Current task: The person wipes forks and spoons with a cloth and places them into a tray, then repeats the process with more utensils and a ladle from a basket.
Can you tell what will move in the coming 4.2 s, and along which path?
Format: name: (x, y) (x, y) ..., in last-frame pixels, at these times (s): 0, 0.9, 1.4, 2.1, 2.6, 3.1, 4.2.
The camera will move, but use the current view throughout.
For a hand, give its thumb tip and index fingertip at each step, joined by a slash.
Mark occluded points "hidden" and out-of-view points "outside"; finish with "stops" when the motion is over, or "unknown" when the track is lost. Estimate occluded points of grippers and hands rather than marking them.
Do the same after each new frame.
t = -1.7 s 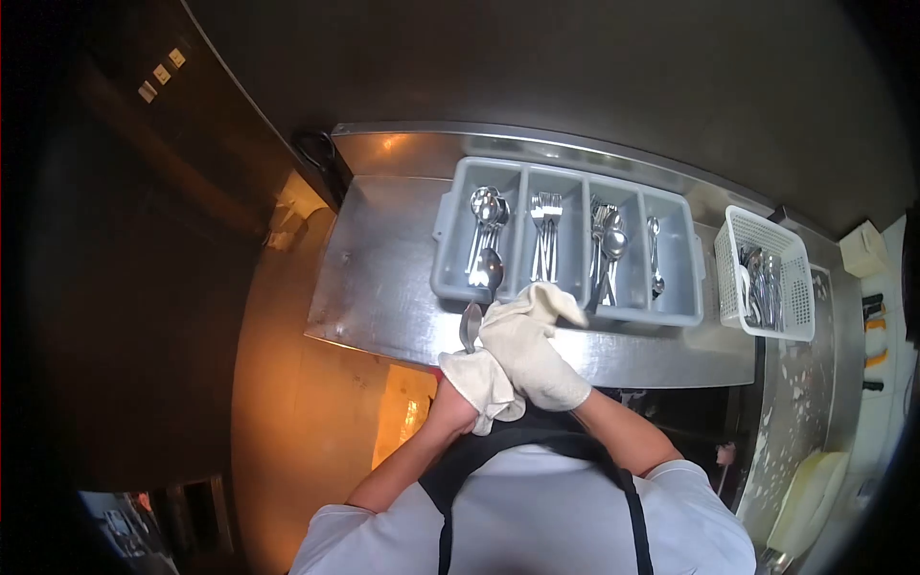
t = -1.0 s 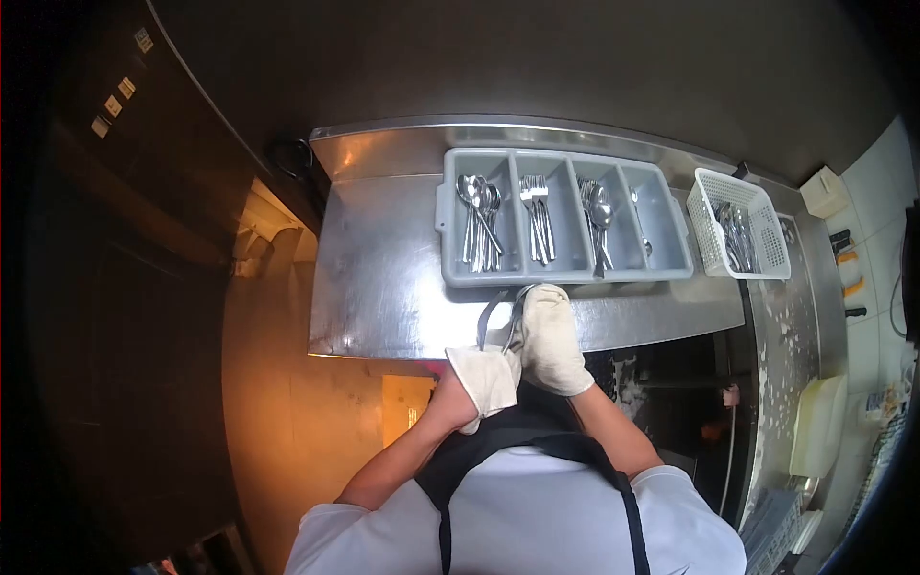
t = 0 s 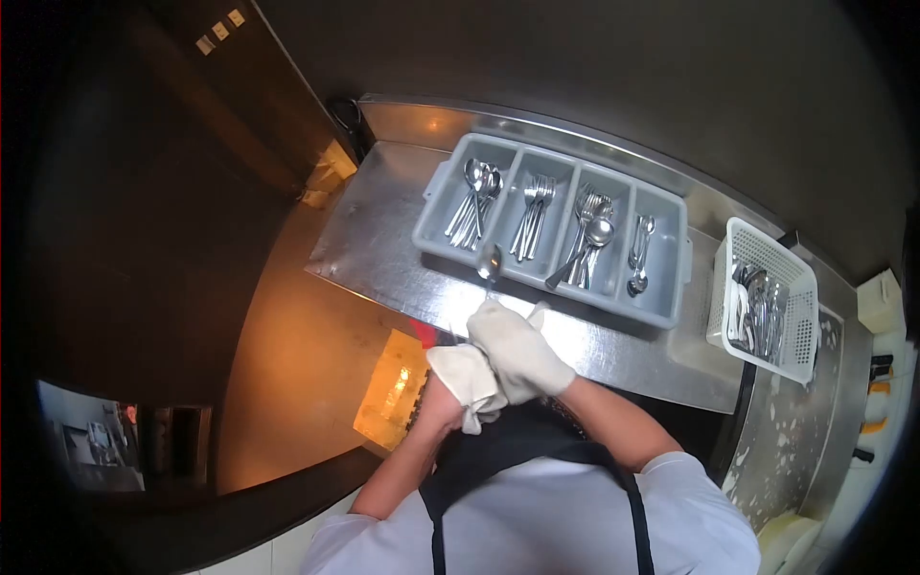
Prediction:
white cloth: (499, 359) (444, 345) (474, 370) (503, 372) (604, 351) (631, 291) (607, 337)
metal soup spoon: (490, 277) (430, 186) hidden hidden hidden hidden hidden
large metal fork: (471, 342) (452, 294) (517, 297) (565, 249) (589, 221) (587, 229) (587, 229)
left hand: (480, 361)/(482, 358) (417, 324)/(442, 342) (468, 329)/(472, 346) (551, 280)/(545, 297) (580, 235)/(599, 240) (634, 195)/(627, 187) (612, 300)/(603, 293)
right hand: (479, 322)/(482, 318) (491, 321)/(491, 314) (492, 348)/(487, 348) (515, 376)/(544, 380) (643, 370)/(656, 366) (698, 403)/(687, 404) (761, 318)/(760, 314)

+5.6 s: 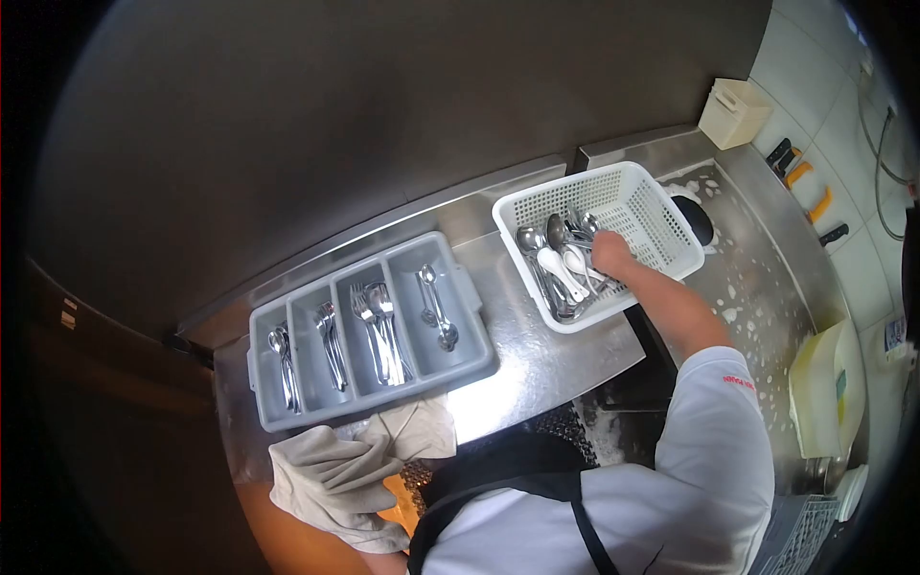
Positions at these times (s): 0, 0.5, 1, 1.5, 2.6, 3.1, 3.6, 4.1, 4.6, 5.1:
white cloth: (349, 467) (345, 474) (348, 486) (348, 478) (351, 483) (343, 483) (336, 484) (400, 470) (380, 502) (388, 531)
bunch of cutlery with ladle: (586, 241) (627, 202) (621, 214) (637, 213) (639, 199) (641, 196) (663, 251) (441, 480) (416, 513) (399, 520)
left hand: (329, 452)/(324, 449) (321, 465)/(316, 460) (326, 476)/(321, 470) (330, 470)/(323, 464) (335, 475)/(329, 467) (358, 473)/(342, 462) (352, 465)/(347, 449) (428, 508)/(441, 486) (403, 560)/(408, 549) (395, 559)/(408, 549)
right hand: (597, 252)/(602, 248) (603, 207)/(605, 205) (602, 211)/(608, 208) (620, 201)/(620, 201) (616, 188)/(624, 183) (621, 192)/(624, 188) (649, 229)/(655, 225) (407, 487)/(417, 480) (400, 541)/(423, 510) (393, 525)/(412, 502)

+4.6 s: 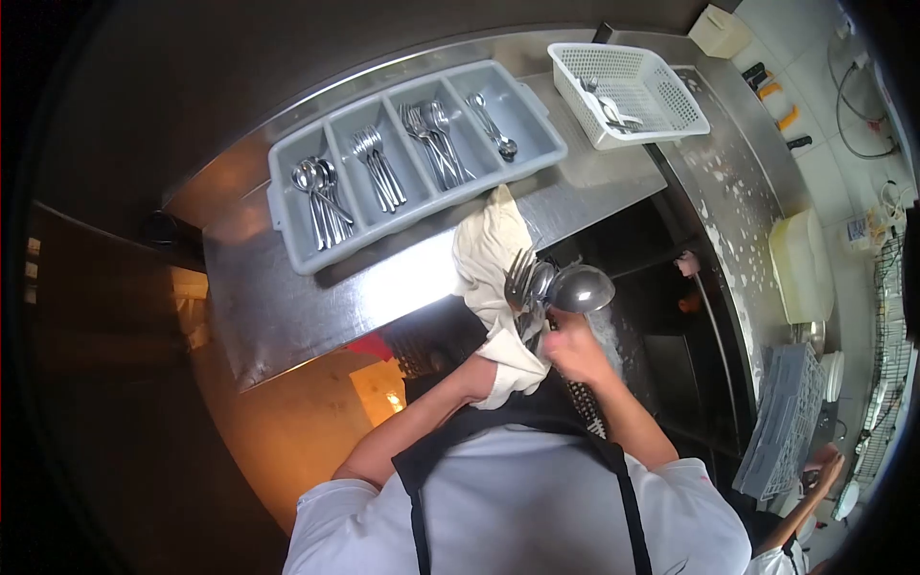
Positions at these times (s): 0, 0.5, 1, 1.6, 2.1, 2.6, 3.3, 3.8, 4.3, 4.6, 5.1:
white cloth: (499, 299) (526, 328) (538, 337) (502, 348) (462, 341) (549, 302) (498, 308) (483, 317) (459, 313) stops
bunch of cutlery with ladle: (540, 305) (541, 306) (554, 297) (518, 296) (429, 269) (271, 284) (456, 292) (448, 289) (420, 282) stops
left hand: (543, 372)/(540, 358) (545, 364)/(549, 350) (561, 349)/(562, 335) (516, 348)/(517, 320) (392, 315)/(389, 319) (297, 348)/(297, 332) (498, 344)/(492, 334) (494, 345)/(483, 328) (471, 333)/(463, 322) (467, 337)/(460, 323) (482, 321)/(469, 305)
right hand: (545, 334)/(546, 300) (556, 292)/(568, 258) (565, 291)/(572, 271) (568, 294)/(562, 241) (532, 364)/(510, 340) (668, 226)/(640, 236) (485, 289)/(474, 262) (484, 268)/(486, 249) (464, 287)/(459, 258) (474, 252)/(471, 235) (458, 278)/(447, 254)

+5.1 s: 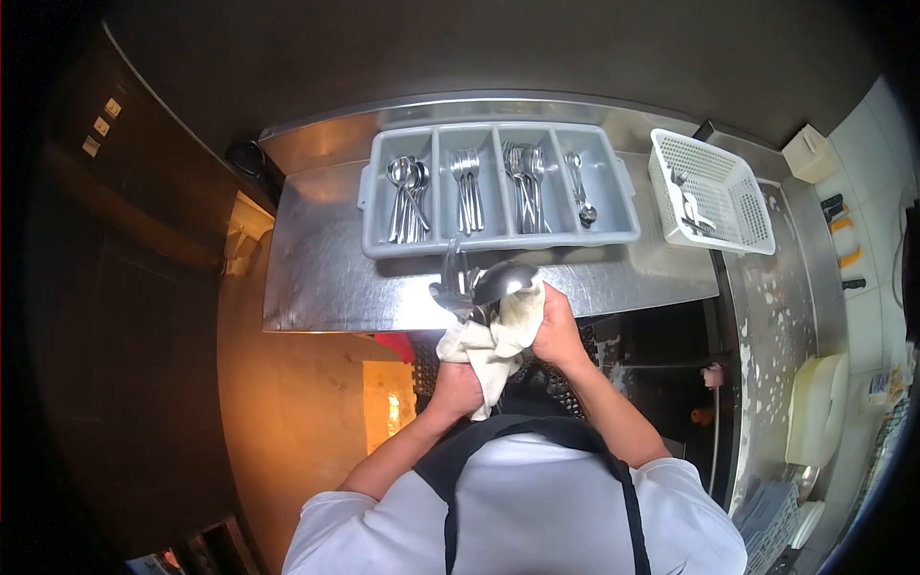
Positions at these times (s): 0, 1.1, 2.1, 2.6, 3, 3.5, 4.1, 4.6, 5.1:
white cloth: (497, 336) (497, 311) (529, 291) (472, 305) (412, 305) (429, 314) (509, 318) (512, 322) (495, 307)
bunch of cutlery with ladle: (473, 299) (458, 272) (508, 256) (445, 265) (379, 304) (396, 286) (415, 285) (377, 287) (436, 290)
small metal teaspoon: hidden (556, 261) (585, 180) (585, 180) hidden hidden hidden hidden hidden
metal soup spoon: hidden hidden hidden (469, 214) (391, 202) (387, 193) hidden hidden hidden
large metal spoon: hidden hidden hidden hidden hidden hidden (428, 270) (393, 269) (432, 285)
left hand: (513, 358)/(507, 339) (493, 331)/(496, 320) (540, 314)/(532, 301) (486, 321)/(479, 305) (396, 326)/(397, 313) (407, 328)/(428, 314) (424, 313)/(431, 299) (394, 311)/(398, 299) (430, 322)/(438, 325)
right hand: (507, 313)/(505, 289) (517, 294)/(513, 282) (543, 252)/(535, 241) (474, 285)/(465, 278) (409, 248)/(396, 248) (447, 272)/(438, 260) (588, 268)/(575, 258) (579, 289)/(571, 274) (484, 282)/(483, 276)

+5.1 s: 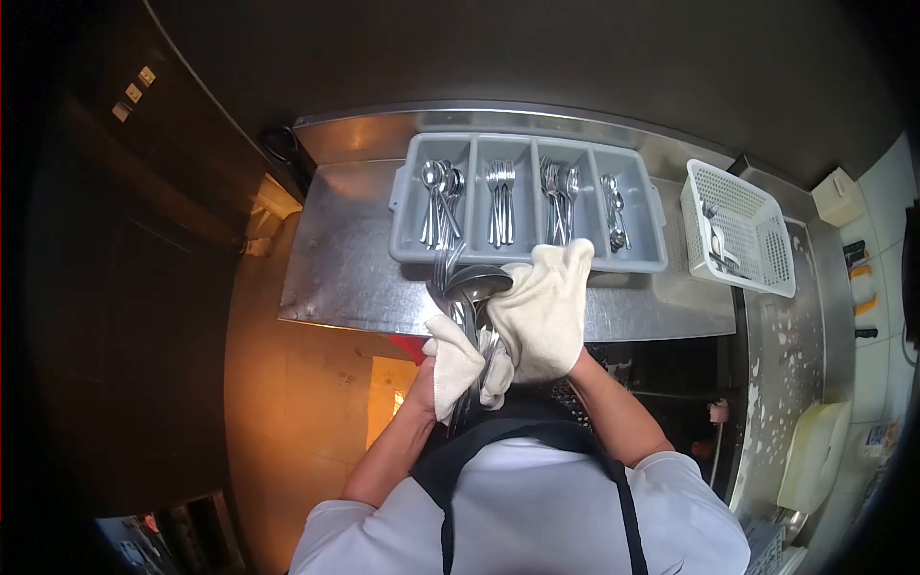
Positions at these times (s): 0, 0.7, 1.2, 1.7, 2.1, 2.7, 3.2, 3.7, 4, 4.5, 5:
white cloth: (520, 328) (527, 338) (527, 334) (531, 328) (510, 331) (513, 315) (476, 336) (444, 325) (460, 323) (472, 321) (493, 316)
bunch of cutlery with ladle: (463, 305) (469, 308) (476, 310) (475, 314) (465, 304) (460, 305) (418, 302) (395, 308) (406, 302) (415, 301) (419, 313)
large metal spoon: (463, 303) (504, 324) (501, 349) (562, 206) (561, 208) hidden hidden hidden hidden hidden hidden
metal soup spoon: hidden hidden hidden hidden (496, 333) (505, 314) (472, 253) (405, 204) hidden hidden hidden
metal soup spoon: hidden hidden hidden hidden hidden hidden hidden hidden hidden (461, 318) (476, 307)
left hand: (454, 336)/(461, 340) (500, 358)/(493, 342) (493, 362)/(500, 350) (500, 383)/(497, 364) (492, 365)/(490, 350) (489, 363)/(483, 349) (458, 346)/(454, 336) (438, 351)/(433, 344) (450, 347)/(447, 337) (463, 349)/(455, 348) (463, 356)/(453, 357)
right hand: (513, 303)/(512, 296) (523, 314)/(530, 303) (538, 280)/(536, 271) (545, 279)/(547, 277) (497, 296)/(503, 273) (507, 274)/(507, 267) (479, 313)/(482, 299) (420, 294)/(420, 291) (443, 299)/(439, 282) (460, 293)/(455, 282) (492, 262)/(494, 261)

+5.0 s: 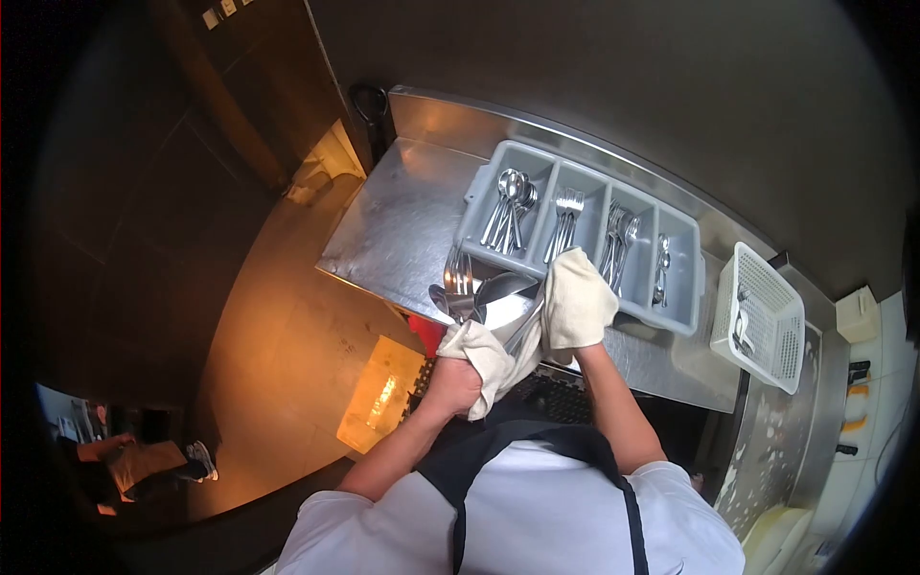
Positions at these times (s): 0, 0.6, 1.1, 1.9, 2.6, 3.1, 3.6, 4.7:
white cloth: (543, 328) (497, 312) (541, 311) (541, 333) (559, 326) (536, 347) (537, 350) (531, 339)
bunch of cutlery with ladle: (477, 303) (449, 291) (495, 297) (508, 300) (511, 309) (502, 312) (497, 311) (491, 286)
metal soup spoon: (529, 315) (508, 229) (516, 210) hidden hidden hidden hidden hidden
left hand: (505, 356)/(496, 354) (462, 339)/(468, 331) (500, 367)/(502, 351) (508, 359)/(516, 350) (512, 375)/(519, 363) (472, 343)/(481, 332) (511, 369)/(511, 361) (513, 345)/(510, 344)
right hand: (556, 278)/(557, 278) (498, 289)/(510, 271) (547, 262)/(541, 253) (571, 285)/(565, 277) (558, 283)/(555, 272) (533, 314)/(535, 312) (532, 325)/(536, 320) (538, 325)/(548, 321)

